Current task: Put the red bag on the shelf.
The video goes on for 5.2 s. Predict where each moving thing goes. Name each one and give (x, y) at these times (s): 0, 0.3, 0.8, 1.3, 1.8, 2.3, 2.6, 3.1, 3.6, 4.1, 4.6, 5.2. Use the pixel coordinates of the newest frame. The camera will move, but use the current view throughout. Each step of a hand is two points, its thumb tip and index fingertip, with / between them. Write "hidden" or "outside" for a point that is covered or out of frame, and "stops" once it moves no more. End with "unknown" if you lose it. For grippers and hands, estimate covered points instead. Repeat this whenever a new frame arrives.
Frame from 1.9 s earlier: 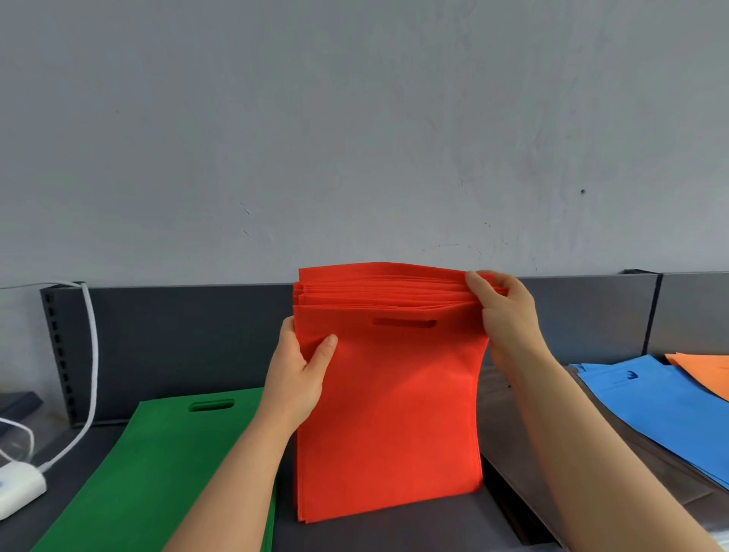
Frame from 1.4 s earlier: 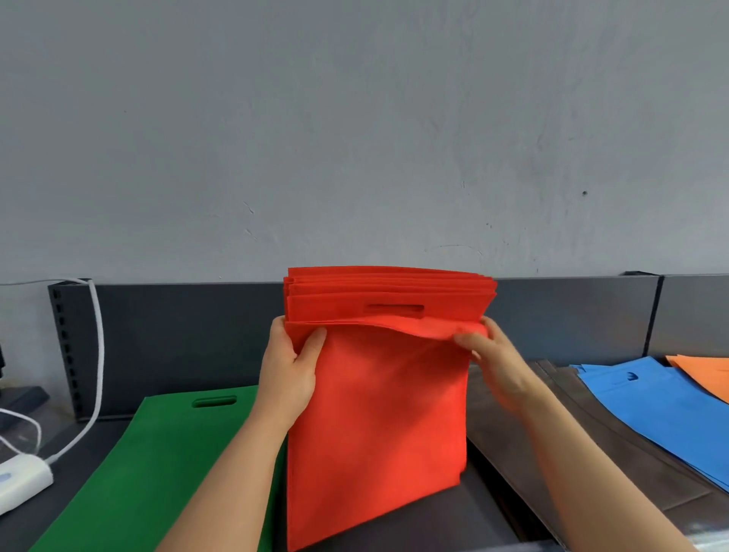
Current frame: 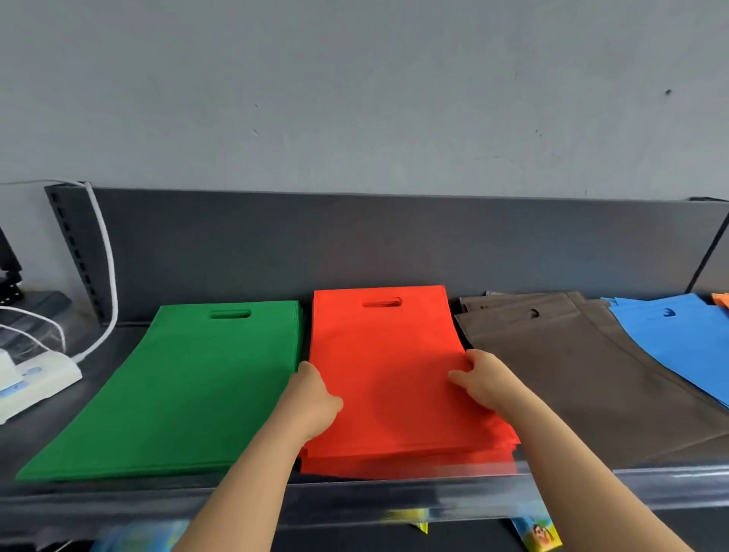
stack of red bags: (393, 376) (396, 379) (395, 376) (396, 372) (394, 363) (392, 360) (393, 359) (392, 361) (390, 370) (388, 370) (390, 373) (390, 361)
left hand: (337, 397)/(322, 385) (376, 412)/(321, 373) (382, 469)/(343, 374) (367, 457)/(345, 378) (374, 458)/(351, 383) (367, 433)/(357, 387) (364, 412)/(351, 381) (370, 406)/(373, 384) (370, 427)/(371, 392) (388, 451)/(382, 392) (395, 452)/(392, 391) (367, 387)/(387, 360)
right hand: (449, 371)/(455, 365) (447, 387)/(455, 370) (457, 471)/(468, 382) (471, 451)/(471, 383) (458, 456)/(465, 379) (457, 443)/(456, 387) (461, 417)/(490, 369) (483, 417)/(498, 401) (505, 430)/(512, 411) (513, 422)/(503, 400) (500, 427)/(508, 403) (500, 426)/(502, 425)

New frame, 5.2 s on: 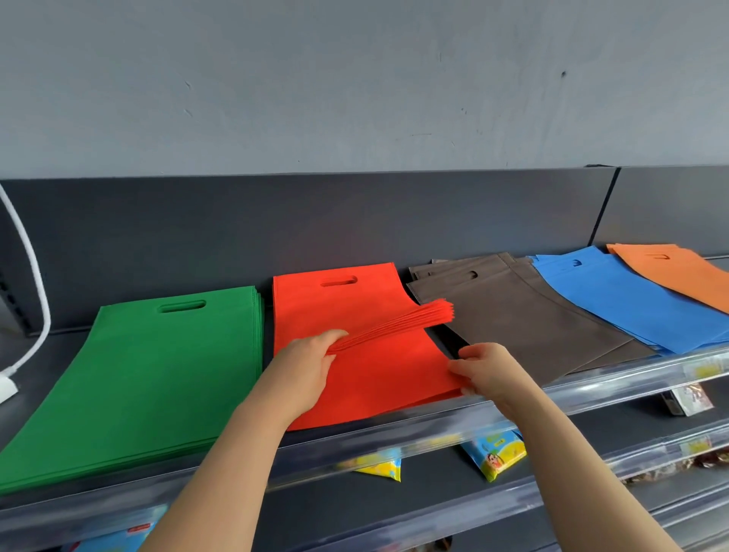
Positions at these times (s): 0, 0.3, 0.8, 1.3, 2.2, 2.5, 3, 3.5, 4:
stack of red bags: (353, 324) (350, 300) (356, 298) (347, 342) (384, 354) (384, 354) (356, 346) stops
single red bag: (382, 378) (373, 351) (399, 335) (493, 289) (452, 248) (371, 315) (355, 337) stops
left hand: (334, 350)/(350, 324) (303, 310)/(328, 280) (297, 305)/(320, 269) (325, 374)/(352, 355) (391, 295)/(381, 279) (294, 323)/(280, 300) (281, 344)/(274, 336) (305, 353)/(283, 341) (314, 357)/(276, 354)
right hand: (453, 367)/(455, 367) (461, 346)/(451, 344) (500, 327)/(482, 324) (573, 227)/(560, 218) (566, 229)/(555, 218) (467, 328)/(455, 309) (424, 352)/(420, 339) (418, 371)/(419, 339) (426, 355)/(436, 335)

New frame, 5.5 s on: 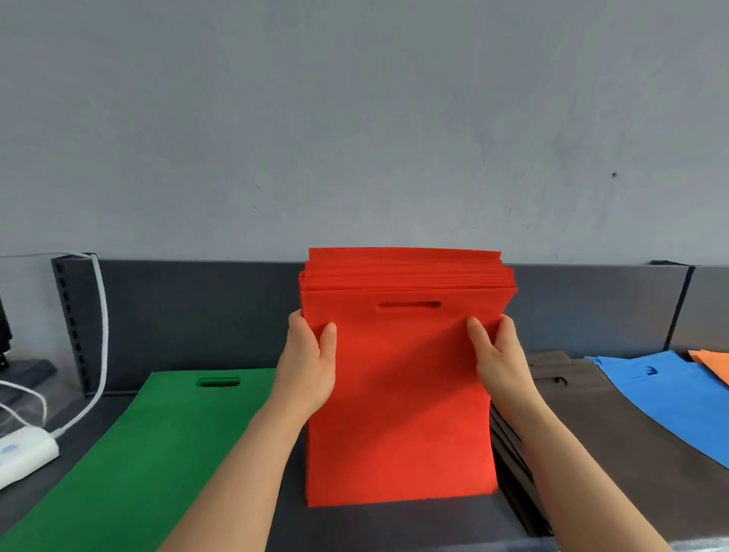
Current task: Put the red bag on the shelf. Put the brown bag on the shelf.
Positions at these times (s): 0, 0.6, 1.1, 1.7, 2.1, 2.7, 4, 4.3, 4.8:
stack of red bags: (402, 381) (403, 380) (399, 386) (397, 383) (388, 445) (383, 450) (365, 449) stops
stack of brown bags: (598, 450) (598, 450) (598, 450) (598, 450) (598, 450) (598, 450) (597, 448) (599, 443) (577, 414)
left hand: (331, 319)/(324, 314) (327, 309)/(321, 286) (317, 305)/(315, 299) (316, 401)/(310, 383) (308, 449)/(308, 454) (307, 456)/(304, 460) (526, 421)/(506, 428) (546, 415)/(512, 407) (534, 376)/(498, 342)
right hand: (473, 315)/(475, 314) (489, 315)/(485, 298) (479, 355)/(474, 341) (468, 388)/(460, 386) (453, 433)/(452, 440) (457, 455)/(461, 457) (606, 446)/(594, 422) (611, 440)/(590, 420) (617, 401)/(616, 412)

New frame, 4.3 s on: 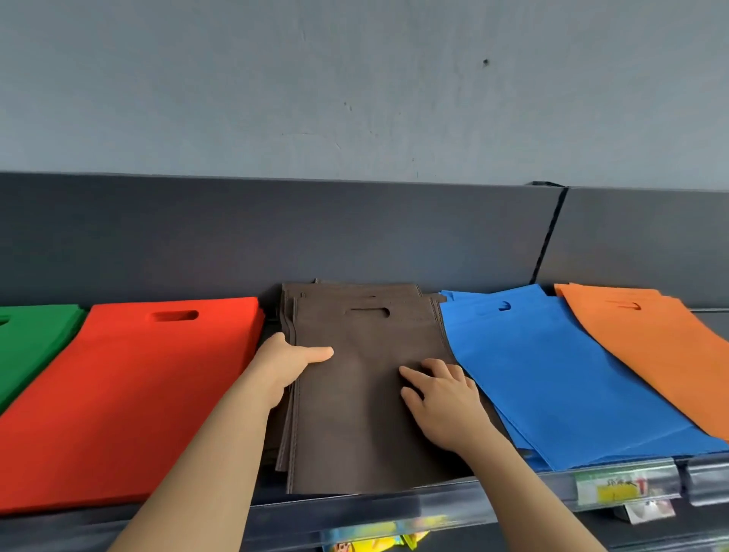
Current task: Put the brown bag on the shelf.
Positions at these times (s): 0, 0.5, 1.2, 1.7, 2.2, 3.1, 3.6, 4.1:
stack of brown bags: (370, 387) (337, 357) (347, 331) (349, 334) (348, 345) (339, 367) (347, 353) (351, 356)
left hand: (334, 356)/(312, 346) (291, 315)/(269, 275) (286, 266)/(257, 236) (274, 242)/(254, 218) (281, 244)/(259, 221) (234, 162)/(241, 214) (300, 265)/(268, 229) (304, 262)/(284, 229)
right hand: (403, 381)/(399, 359) (424, 339)/(438, 349) (434, 269)/(451, 252) (453, 251)/(477, 221) (449, 265)/(475, 230) (436, 276)/(463, 236) (441, 260)/(469, 221) (481, 165)/(486, 184)

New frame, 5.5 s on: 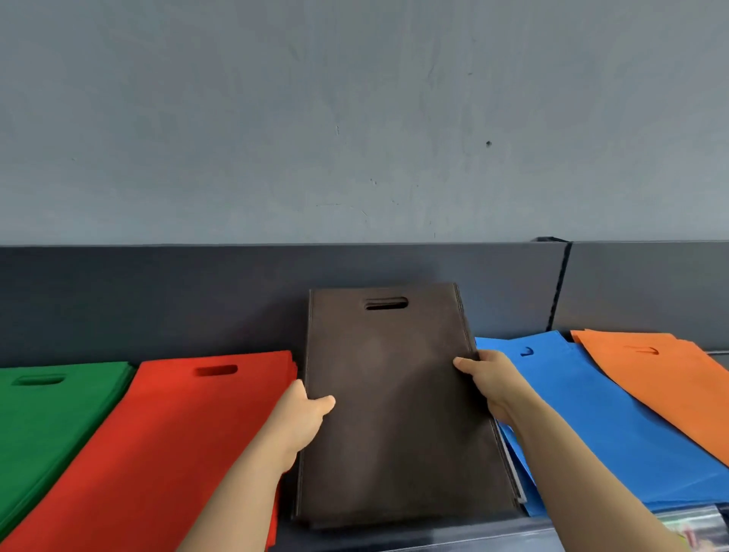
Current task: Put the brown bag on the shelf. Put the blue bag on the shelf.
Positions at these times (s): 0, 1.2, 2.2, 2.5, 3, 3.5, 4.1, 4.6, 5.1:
stack of brown bags: (399, 401) (388, 433) (387, 432) (387, 432) (389, 434) (388, 435) (385, 432) (381, 426) (381, 426)
stack of blue bags: (592, 421) (592, 421) (592, 421) (592, 421) (592, 421) (592, 421) (592, 421) (592, 421) (655, 416)
left hand: (332, 400)/(329, 394) (313, 449)/(315, 437) (332, 478)/(303, 448) (334, 469)/(305, 440) (328, 409)/(308, 406) (349, 442)/(314, 407) (371, 498)/(317, 425) (486, 419)/(458, 395) (523, 396)/(512, 406)
right hand: (455, 361)/(451, 362) (473, 446)/(473, 429) (464, 501)/(468, 479) (458, 461)/(468, 421) (454, 413)/(459, 395) (462, 453)/(456, 421) (450, 483)/(475, 426) (562, 420)/(568, 385) (618, 420)/(613, 392)

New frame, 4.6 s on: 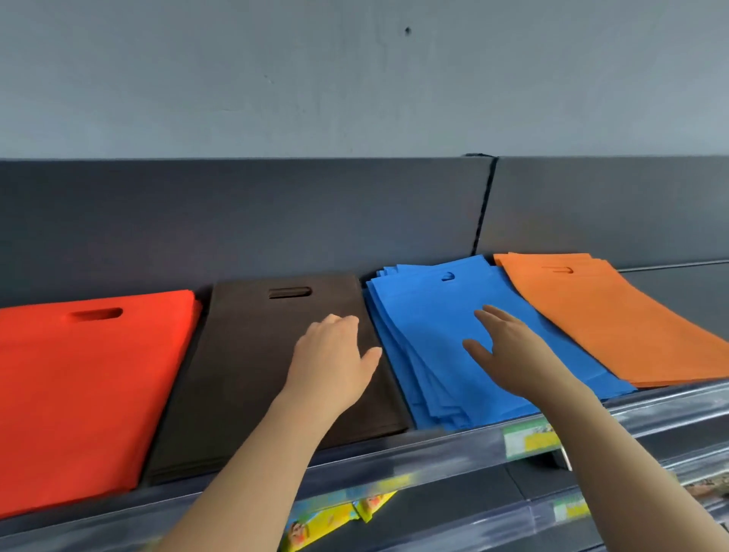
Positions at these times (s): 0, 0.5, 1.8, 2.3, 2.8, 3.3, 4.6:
stack of blue bags: (467, 336) (488, 340) (512, 287) (514, 241) (506, 251) (507, 245) (482, 335)
left hand: (381, 341)/(358, 320) (434, 318)/(421, 328) (457, 237)/(432, 209) (444, 197)/(429, 174) (434, 190)/(426, 182) (435, 235)/(426, 222) (427, 355)/(413, 356)
right hand: (463, 337)/(475, 304) (522, 334)/(524, 310) (555, 242)/(555, 227) (575, 196)/(588, 161) (564, 206)/(571, 179) (557, 236)/(546, 231) (548, 342)/(552, 337)

